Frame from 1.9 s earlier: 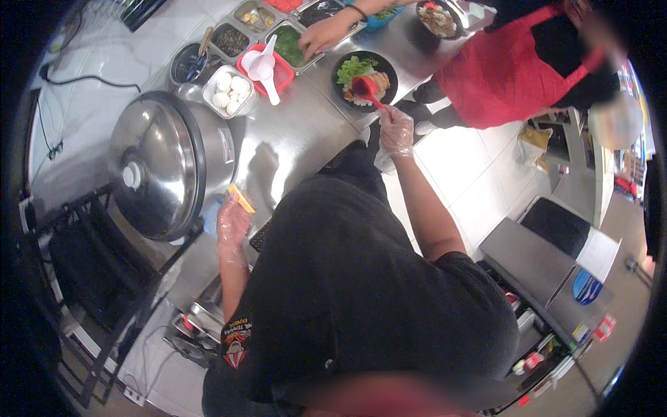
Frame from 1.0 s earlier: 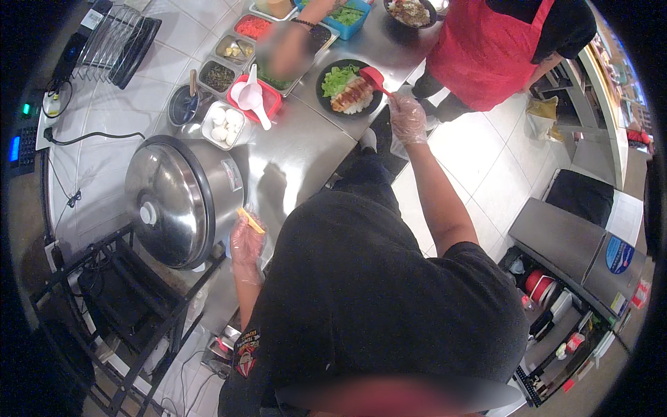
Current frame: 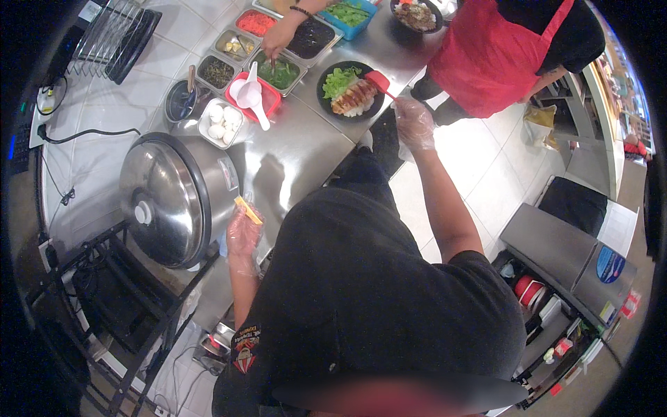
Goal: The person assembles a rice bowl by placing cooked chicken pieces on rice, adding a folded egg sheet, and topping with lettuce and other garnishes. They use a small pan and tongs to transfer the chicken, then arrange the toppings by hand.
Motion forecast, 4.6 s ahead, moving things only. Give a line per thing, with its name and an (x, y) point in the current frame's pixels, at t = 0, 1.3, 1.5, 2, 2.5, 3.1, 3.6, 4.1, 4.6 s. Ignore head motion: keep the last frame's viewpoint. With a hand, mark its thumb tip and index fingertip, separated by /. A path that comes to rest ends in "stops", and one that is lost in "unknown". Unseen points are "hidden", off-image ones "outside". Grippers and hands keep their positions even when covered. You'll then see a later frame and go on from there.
red plastic scoop: (379, 82) (320, 30) (330, 53) (355, 97) (366, 90) (373, 89) (378, 78) (320, 35) (320, 35)
yellow cheese slice: (248, 211) (255, 217) (252, 212) (249, 210) (248, 212) (254, 201) (254, 201) (255, 186) (311, 161)
left hand: (239, 207)/(244, 200) (244, 212)/(249, 207) (243, 208)/(248, 203) (240, 205)/(246, 200) (239, 207)/(244, 203) (245, 196)/(251, 190) (247, 196)/(252, 192) (250, 183)/(247, 170) (309, 163)/(311, 130)
right hand: (398, 106)/(398, 105) (340, 34)/(343, 37) (360, 63)/(360, 66) (371, 114)/(372, 111) (384, 108)/(385, 105) (395, 110)/(395, 109) (399, 97)/(398, 95) (359, 45)/(363, 36) (314, 154)/(314, 160)

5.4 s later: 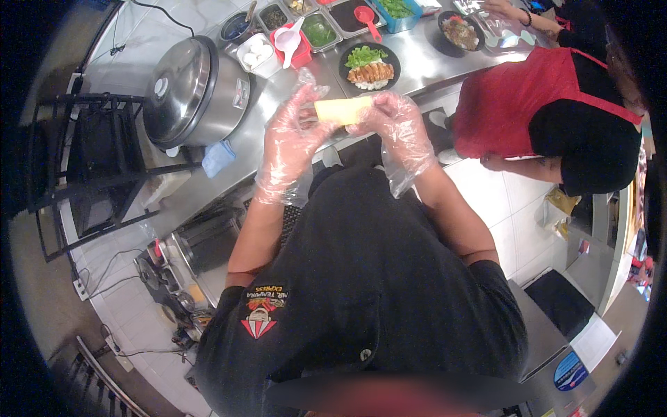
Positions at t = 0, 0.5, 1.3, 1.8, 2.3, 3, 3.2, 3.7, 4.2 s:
yellow cheese slice: (343, 111) (351, 115) (373, 137) (378, 137) (379, 134) (379, 126) (380, 126) (379, 130) (369, 126)
clear plastic wrapper: (343, 111) (351, 115) (373, 135) (378, 133) (378, 131) (378, 122) (379, 122) (378, 125) (369, 120)
left hand: (335, 116)/(322, 91) (318, 117)/(328, 113) (367, 138)/(362, 126) (368, 114)/(370, 114) (368, 112)/(368, 110) (371, 103)/(369, 100) (369, 99)/(367, 100) (367, 112)/(365, 112) (367, 104)/(365, 105)
right hand: (360, 111)/(356, 105) (375, 131)/(372, 122) (377, 125)/(378, 119) (380, 117)/(378, 115) (383, 111)/(378, 111) (380, 103)/(378, 106) (382, 103)/(379, 106) (376, 108)/(377, 110) (371, 99)/(372, 96)

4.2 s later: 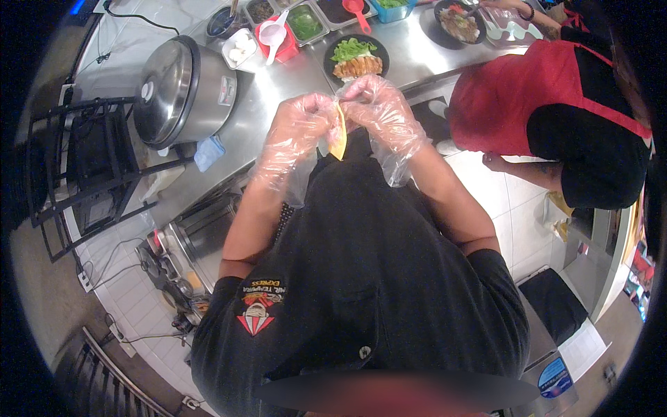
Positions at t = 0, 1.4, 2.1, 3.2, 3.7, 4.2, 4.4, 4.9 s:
yellow cheese slice: (339, 133) (279, 110) (271, 90) (270, 72) (280, 84) (279, 84) (277, 88) (270, 89)
clear plastic wrapper: (339, 127) (278, 102) (259, 85) (269, 74) (269, 91) (263, 90) (261, 92) (254, 88)
left hand: (336, 112)/(336, 111) (271, 91)/(270, 96) (243, 77)/(244, 83) (264, 85)/(261, 90) (257, 91)/(262, 94) (257, 91)/(260, 94) (256, 90)/(260, 92) (246, 84)/(248, 87)
right hand: (341, 106)/(343, 101) (271, 94)/(276, 91) (282, 79)/(283, 78) (266, 90)/(277, 91) (269, 94)/(274, 93) (259, 93)/(262, 94) stops

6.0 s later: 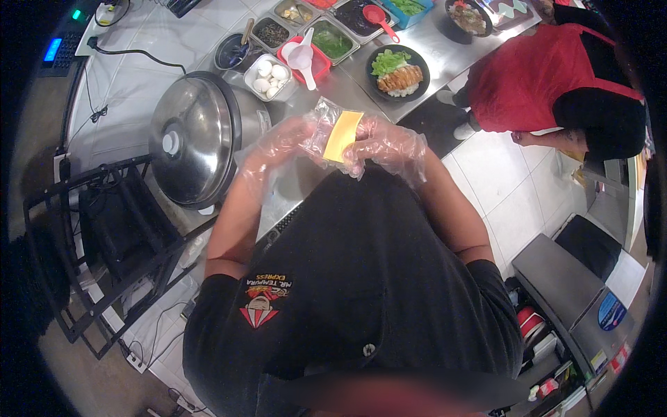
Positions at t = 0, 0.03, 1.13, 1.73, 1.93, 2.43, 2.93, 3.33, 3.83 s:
yellow cheese slice: (343, 136) (344, 136) (364, 113) (380, 101) (405, 85) (406, 77) (402, 79) (412, 80) (410, 80)
clear plastic wrapper: (326, 127) (327, 127) (347, 111) (333, 106) (333, 109) (326, 147) (326, 152) stops
left hand: (311, 132)/(325, 122) (315, 134)/(328, 122) (347, 110)/(348, 111) (327, 104)/(331, 104) (326, 111)/(330, 112) (321, 146)/(326, 147) (323, 152)/(325, 151) stops
right hand: (343, 157)/(338, 157) (343, 156)/(337, 156) (355, 110)/(348, 103) (380, 90)/(379, 88) (403, 76)/(404, 74) (409, 73)/(413, 69) (406, 75)/(408, 72) (421, 75)/(422, 72) (420, 69)/(420, 68)

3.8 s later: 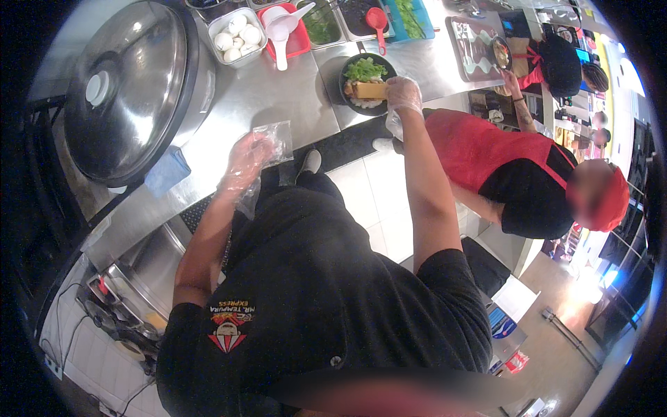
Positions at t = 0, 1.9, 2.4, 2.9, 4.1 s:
clear plastic wrapper: (273, 143) (267, 234) (182, 243) (170, 240) (75, 271)
left hand: (269, 142)/(270, 142) (263, 230)/(266, 216) (175, 245)/(175, 241) (168, 233)/(170, 230) (86, 272)/(83, 271)
right hand: (387, 86)/(386, 84) (293, 242)/(284, 231) (191, 247)/(185, 232) (291, 234)/(294, 227) (292, 228)/(295, 230)

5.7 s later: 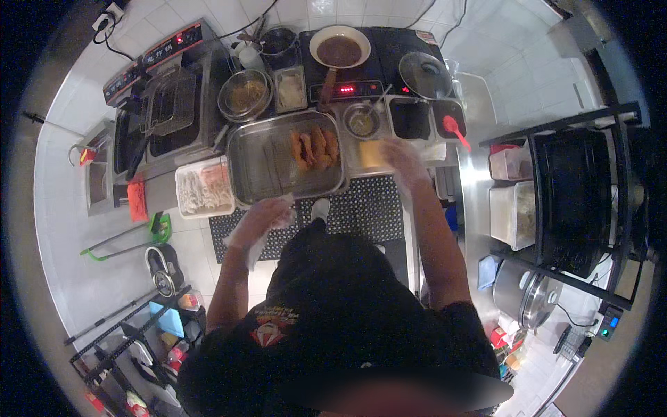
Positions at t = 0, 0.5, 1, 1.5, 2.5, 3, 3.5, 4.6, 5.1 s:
small white pan with wooden handle: (340, 49) (342, 51) (349, 49) (432, 136) (455, 397) (462, 402) (472, 402) (475, 393) (477, 390)
left hand: (285, 206)/(290, 206) (224, 230)/(231, 232) (222, 209)/(228, 211) (302, 189)/(301, 195) (380, 250)/(377, 246) (420, 251)/(421, 246) (395, 255)/(395, 249) (394, 257)/(388, 251) (393, 252)/(388, 247)
right hand: (379, 142)/(378, 139) (328, 93)/(339, 97) (338, 99)/(342, 99) (397, 210)/(400, 210) (419, 386)/(418, 384) (435, 385)/(431, 385) (443, 389)/(441, 389) (446, 380)/(444, 382) (448, 378)/(445, 380)

